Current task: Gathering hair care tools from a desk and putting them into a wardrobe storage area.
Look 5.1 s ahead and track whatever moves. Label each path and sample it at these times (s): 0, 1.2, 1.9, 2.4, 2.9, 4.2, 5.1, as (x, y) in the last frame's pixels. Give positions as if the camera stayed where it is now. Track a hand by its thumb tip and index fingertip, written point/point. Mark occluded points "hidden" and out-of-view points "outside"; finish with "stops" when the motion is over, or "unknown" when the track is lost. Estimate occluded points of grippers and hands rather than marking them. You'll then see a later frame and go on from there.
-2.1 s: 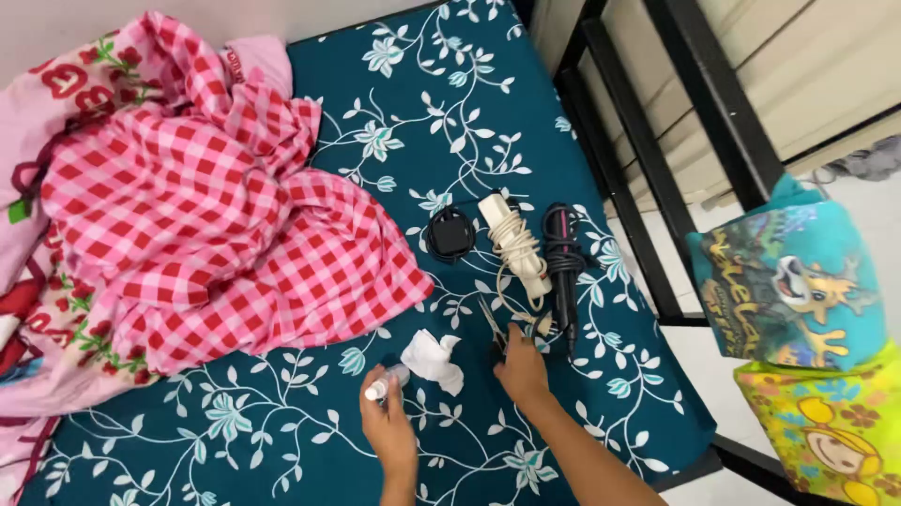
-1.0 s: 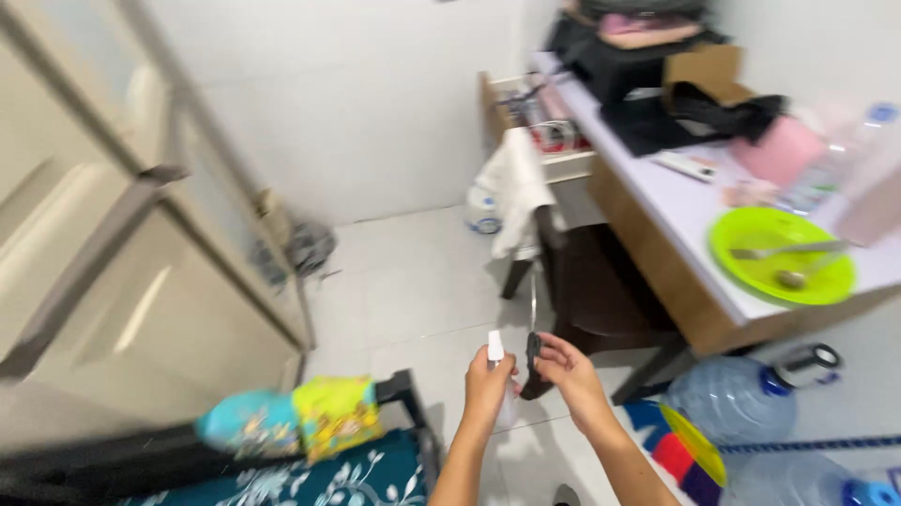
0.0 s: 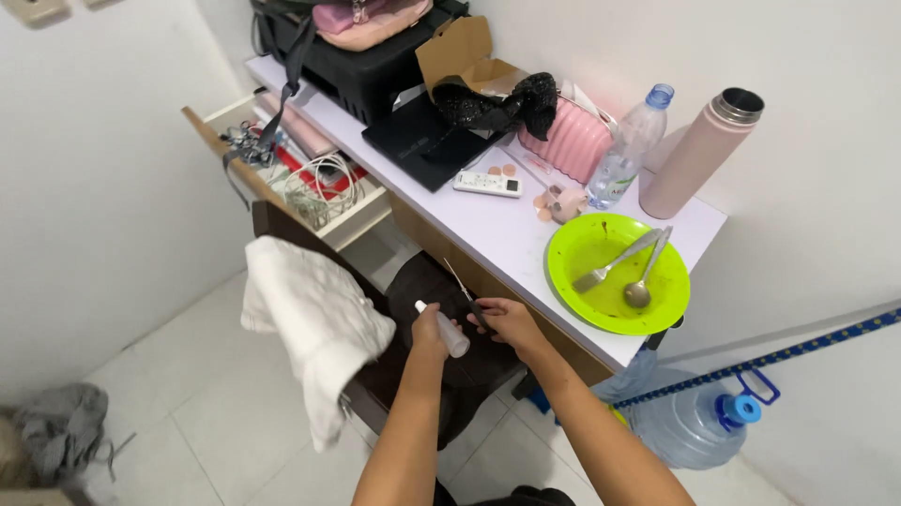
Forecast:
small clear spray bottle: (445, 330) (449, 265) (434, 293) (390, 316) (399, 244) (440, 285) (461, 203)
black-handled scissors: (469, 298) (442, 196) (490, 274) (423, 264) (424, 260) (449, 275) (449, 275)
wood-front desk drawer: (528, 316) (466, 249) (456, 271) (434, 296) (430, 263) stops
black cable: hidden hidden hidden (504, 330) (504, 330) (504, 330) (485, 309)
left hand: (436, 301)/(440, 308) (453, 252)/(465, 261) (437, 290)/(443, 296) (398, 295)/(399, 306) (421, 252)/(422, 253) (463, 296)/(465, 298) (479, 222)/(484, 219)
right hand: (470, 317)/(475, 303) (459, 262)/(465, 244) (501, 337)/(511, 317) (443, 326)/(445, 305) (444, 313)/(452, 299) (499, 341)/(514, 328) (478, 316)/(495, 303)

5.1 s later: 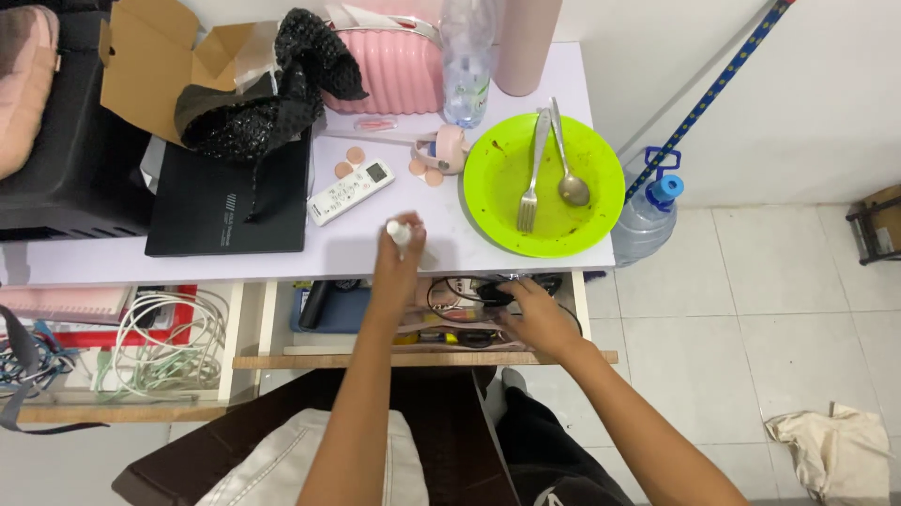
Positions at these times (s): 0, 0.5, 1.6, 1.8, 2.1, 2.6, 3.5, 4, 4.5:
small clear spray bottle: (401, 236) (425, 204) stops
wood-front desk drawer: (420, 326) (420, 326) (420, 326) (420, 326) (420, 326) (420, 326) (429, 307) (432, 283) (415, 270)
black cable: (486, 297) (472, 288) (506, 254) (498, 255) (487, 314) (343, 370) (333, 359) (362, 337) hidden
white charger plug: hidden hidden (545, 319) (545, 319) (527, 314) (544, 306) (504, 343) (498, 304) (494, 278)
left hand: (420, 231)/(417, 221) (445, 212)/(397, 174) (491, 271)/(477, 270) (475, 275)/(463, 279) (494, 315)/(474, 312) (429, 405)/(421, 403) (395, 418)/(396, 393) (431, 403)/(430, 382) (434, 319)/(429, 306)
right hand: (500, 315)/(500, 287) (516, 302)/(499, 289) (555, 267)/(545, 258) (552, 300)/(535, 283) (541, 317)/(517, 302) (538, 320)/(541, 301) (507, 339)/(489, 333) (502, 297)/(487, 290) (495, 270)/(482, 266)

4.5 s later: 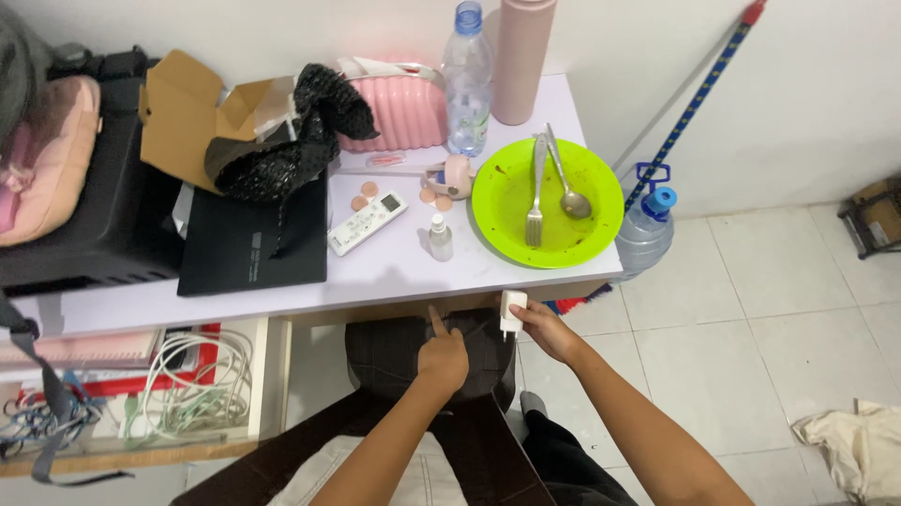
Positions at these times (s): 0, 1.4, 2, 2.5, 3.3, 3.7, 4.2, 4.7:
white charger plug: (512, 311) outside outside outside outside outside outside outside
left hand: (454, 353)/(449, 340) outside outside outside outside outside outside outside
right hand: (512, 303)/(499, 301) outside outside outside outside outside outside outside

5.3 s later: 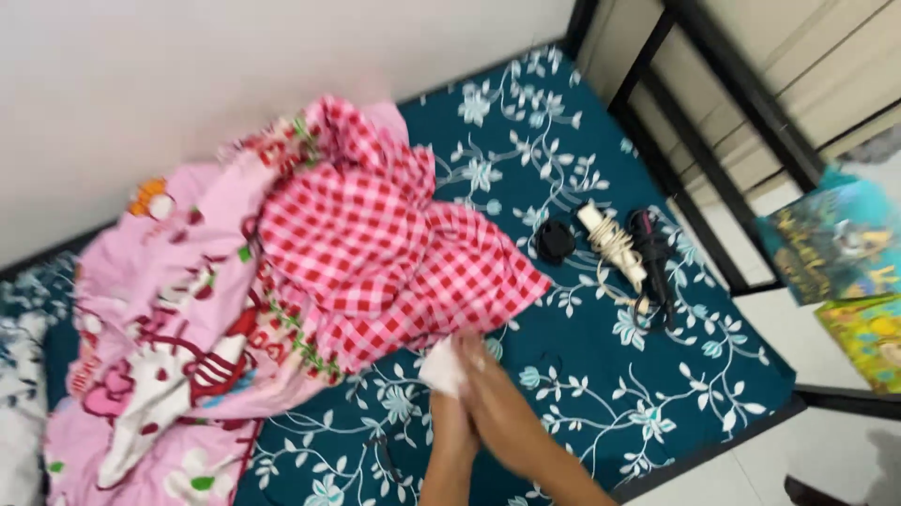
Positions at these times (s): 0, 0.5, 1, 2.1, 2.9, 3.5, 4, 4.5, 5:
white charger plug: hidden hidden hidden (515, 411) (512, 380) (494, 411) (519, 397) (508, 385) (498, 373)
white tissue: (443, 368) (459, 435) (484, 409) (555, 307) (528, 370) (605, 317) (487, 323) (526, 331) (555, 285)
left hand: (449, 367)/(457, 352) (430, 384)/(463, 352) (447, 364)/(487, 351) (526, 424)/(576, 443) (559, 409)/(538, 382) (408, 435)/(481, 402) (471, 426)/(513, 359) (507, 407)/(549, 410) (545, 398)/(522, 371)
right hand: (471, 388)/(465, 344) (488, 495)/(461, 418) (527, 474)/(503, 410) (587, 284)/(562, 312) (573, 386)/(536, 406) (690, 340)/(632, 327) (536, 367)/(501, 337) (571, 339)/(539, 386) (597, 303)/(552, 292)

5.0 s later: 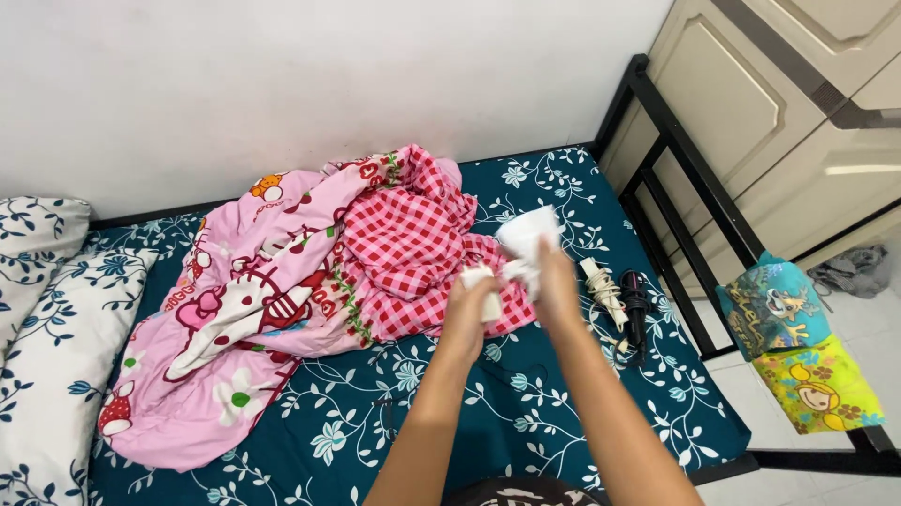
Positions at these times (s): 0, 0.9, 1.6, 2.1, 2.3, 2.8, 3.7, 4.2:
black cable: hidden hidden (437, 339) (437, 339) (437, 339) (437, 339) (437, 339) (461, 365)
white charger plug: (481, 292) (434, 283) (515, 391) (596, 370) stops
white tissue: (528, 242) (457, 287) (512, 379) (551, 368) (533, 409) (543, 431) (560, 440) (554, 431)
left hand: (503, 283)/(494, 274) (409, 259)/(424, 253) (480, 366)/(499, 370) (435, 393)/(425, 391) (449, 387)/(448, 373) (493, 395)/(497, 375) (487, 405)/(487, 386) (485, 405)/(485, 394)
right hand: (544, 237)/(523, 237) (471, 305)/(461, 283) (524, 353)/(523, 380) (559, 361)/(549, 367) (539, 397)/(531, 402) (547, 416)/(542, 421) (568, 432)/(569, 423) (562, 429)/(555, 416)

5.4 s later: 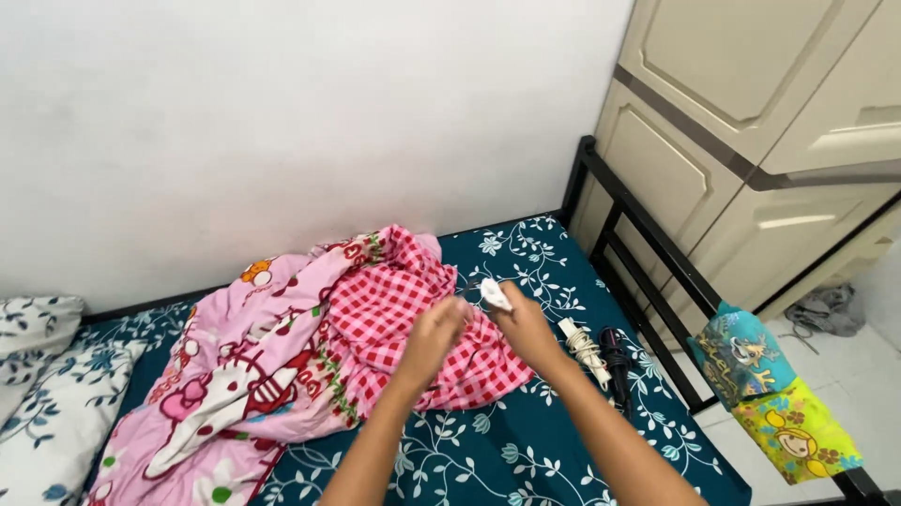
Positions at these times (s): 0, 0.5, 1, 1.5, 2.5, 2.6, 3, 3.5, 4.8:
black cable: (465, 302) (493, 287) (440, 344) (421, 304) (426, 291) (427, 291) (411, 292) (407, 313) (425, 329)
white tissue: (494, 294) (620, 232) (609, 231) hidden hidden hidden hidden hidden hidden
left hand: (464, 307)/(472, 324) (377, 365)/(368, 377) (359, 381)/(357, 394) (411, 249)/(413, 263) (417, 272)/(417, 287) (413, 269)/(421, 289) (373, 287)/(370, 319) (374, 316)/(375, 317) (414, 331)/(413, 343)
right hand: (493, 309)/(493, 298) (613, 224)/(610, 229) (609, 242)/(611, 227) (434, 267)/(431, 295) (419, 265)/(436, 286) (420, 265)/(435, 280) (450, 254)/(468, 275) (438, 284)/(448, 283) (431, 294)/(442, 314)

